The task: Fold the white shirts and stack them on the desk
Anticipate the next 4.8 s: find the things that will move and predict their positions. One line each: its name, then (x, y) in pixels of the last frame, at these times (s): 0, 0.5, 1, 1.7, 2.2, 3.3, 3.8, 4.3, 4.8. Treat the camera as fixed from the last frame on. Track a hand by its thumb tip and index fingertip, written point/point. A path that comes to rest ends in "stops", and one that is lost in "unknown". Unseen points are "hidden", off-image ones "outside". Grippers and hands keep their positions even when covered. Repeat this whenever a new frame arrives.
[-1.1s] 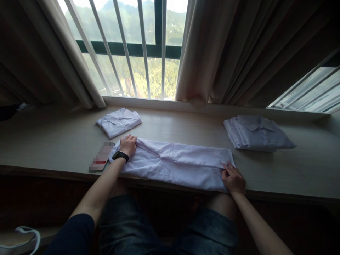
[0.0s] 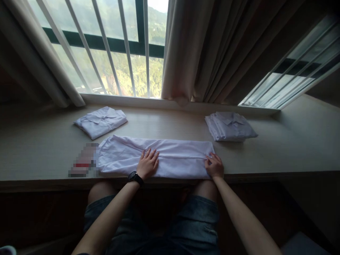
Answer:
white collared shirt: (158, 157) (157, 158) (157, 158) (158, 157) (144, 157) (142, 157) (142, 157) (140, 157) (139, 156)
left hand: (159, 161)/(160, 153) (168, 160)/(171, 153) (167, 160)/(170, 152) (166, 159)/(168, 150) (164, 158)/(164, 149) (161, 154)/(164, 152) (162, 153)/(162, 147) (157, 155)/(155, 146) (153, 154)/(151, 146)
right hand: (208, 161)/(207, 157) (212, 154)/(217, 157) (212, 152)/(213, 157) (213, 147)/(213, 151) (175, 141)/(177, 141) (171, 159)/(171, 152) (171, 159)/(171, 150) (166, 161)/(166, 152) (164, 160)/(164, 151)

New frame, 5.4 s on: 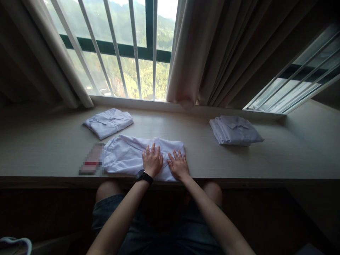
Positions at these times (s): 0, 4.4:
white collared shirt: (144, 157) (178, 161)
left hand: (162, 156)/(161, 146) (164, 185)/(173, 174)

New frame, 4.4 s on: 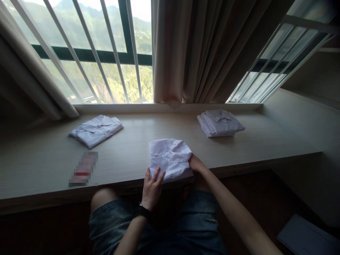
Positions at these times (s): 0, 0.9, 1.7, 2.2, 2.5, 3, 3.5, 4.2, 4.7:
white collared shirt: (169, 159) (157, 164) (163, 161) stops
left hand: (158, 184)/(166, 172) (164, 191)/(164, 180) (146, 161)/(143, 156) (158, 146)/(157, 140) (160, 154)/(157, 145) (159, 153)/(156, 145) (151, 149)/(144, 145) (152, 148)/(148, 146) (159, 153)/(156, 145)

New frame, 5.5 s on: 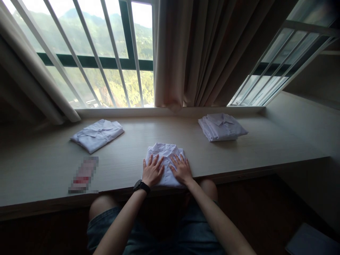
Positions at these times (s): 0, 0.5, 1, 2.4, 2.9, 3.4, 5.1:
white collared shirt: (166, 165) (166, 166) (169, 178) (230, 96) (226, 111) (224, 120) (234, 124)
white collared shirt: (98, 135) (98, 135) (98, 135) (98, 135) (98, 135) (98, 135) (159, 122)
left hand: (163, 167)/(163, 158) (150, 178)/(146, 176) (158, 197)/(157, 188) (160, 166)/(160, 161) (162, 166)/(161, 161) (161, 168)/(161, 163) outside/(154, 4)
right hand: (171, 167)/(171, 158) (183, 188)/(185, 186) (180, 190)/(180, 187) (231, 105)/(230, 102) unknown

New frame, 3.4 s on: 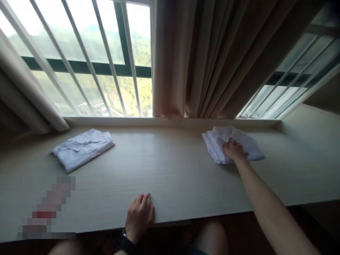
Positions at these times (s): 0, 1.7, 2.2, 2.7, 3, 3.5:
white collared shirt: (236, 143) (253, 153) stops
white collared shirt: (83, 148) (149, 143) (147, 118) (156, 165) (152, 194) (165, 167)
right hand: (226, 143)/(230, 140) (238, 218)/(228, 216) unknown

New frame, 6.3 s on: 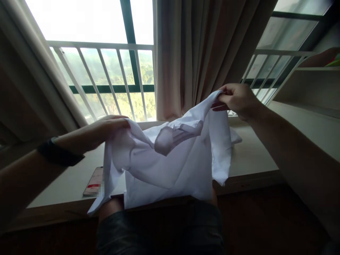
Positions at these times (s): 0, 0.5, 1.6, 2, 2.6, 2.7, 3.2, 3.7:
white collared shirt: (167, 161) (167, 184) (163, 191) (164, 193) (162, 195) (161, 193) (157, 188) (164, 152)
left hand: (134, 123)/(135, 129) (165, 159)/(169, 154) (157, 199)/(159, 189) (157, 205)/(158, 189) unknown
right hand: (214, 98)/(212, 98) (151, 139)/(148, 136) (176, 197)/(172, 192) (185, 192)/(187, 184) (184, 180)/(183, 170) (183, 182)/(182, 167) (165, 193)/(163, 191) (201, 119)/(197, 116)

